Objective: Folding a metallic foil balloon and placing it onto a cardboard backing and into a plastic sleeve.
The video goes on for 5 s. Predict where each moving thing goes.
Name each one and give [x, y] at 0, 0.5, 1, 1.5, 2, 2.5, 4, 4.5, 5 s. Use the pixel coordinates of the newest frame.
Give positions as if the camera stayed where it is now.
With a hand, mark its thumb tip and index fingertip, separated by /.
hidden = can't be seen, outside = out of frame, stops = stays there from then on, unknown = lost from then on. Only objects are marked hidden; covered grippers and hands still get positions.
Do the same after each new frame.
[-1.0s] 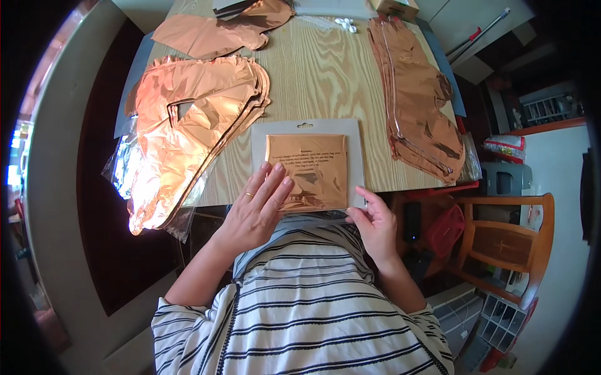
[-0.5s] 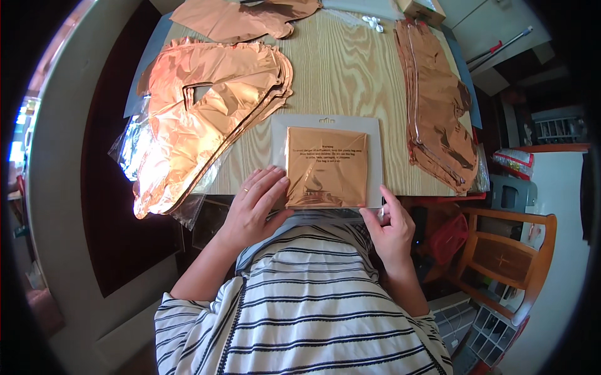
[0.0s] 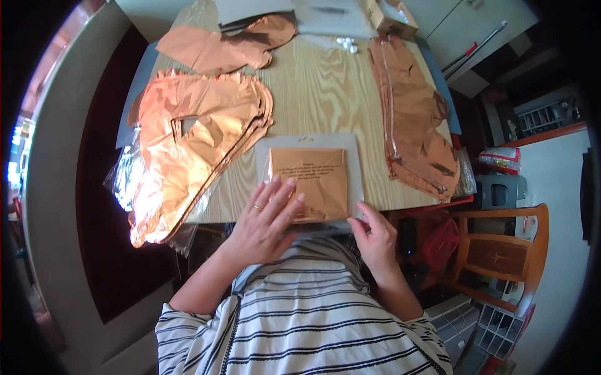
plastic sleeve with folded copper balloon and cardboard backing: [308, 180] [308, 174] [309, 175] [308, 170] [311, 169] [311, 167] stops
left hand: [291, 235]/[303, 195] [306, 222]/[323, 190] [310, 228]/[325, 190] [301, 213]/[304, 204] [304, 207]/[304, 201] [305, 210]/[307, 198] [337, 232]/[355, 200] stops
right hand: [351, 219]/[360, 203] [361, 121]/[362, 118] [329, 59]/[331, 57] [372, 206]/[377, 203] [358, 206]/[363, 199] [353, 205]/[359, 188] [367, 213]/[375, 210] [367, 221]/[370, 218] [365, 211]/[370, 207]

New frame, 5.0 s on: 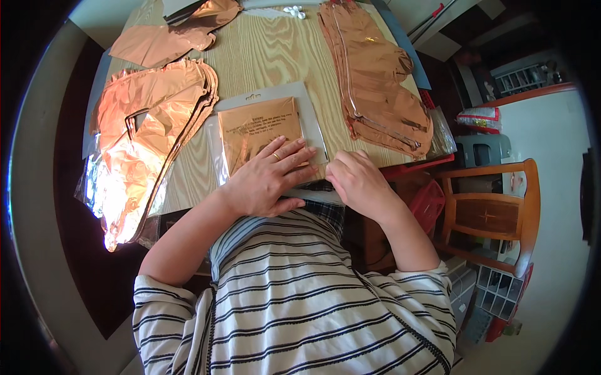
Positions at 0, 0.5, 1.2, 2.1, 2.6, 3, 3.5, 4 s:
plastic sleeve with folded copper balloon and cardboard backing: [263, 135] [263, 137] [262, 144] [260, 145] [269, 148] [282, 141] [289, 135] [292, 153]
left hand: [301, 204]/[314, 167] [298, 197]/[311, 168] [193, 257]/[191, 254] [193, 252]/[187, 246] [241, 205]/[237, 198] [214, 195]/[210, 194] [275, 195]/[291, 160] [255, 206]/[256, 174]
right hand: [330, 177]/[333, 173] [320, 183]/[327, 179] [321, 182]/[326, 177] [323, 191]/[319, 177] [323, 191]/[319, 173] [327, 169]/[341, 171] [332, 174]/[350, 167] [341, 191]/[345, 166]

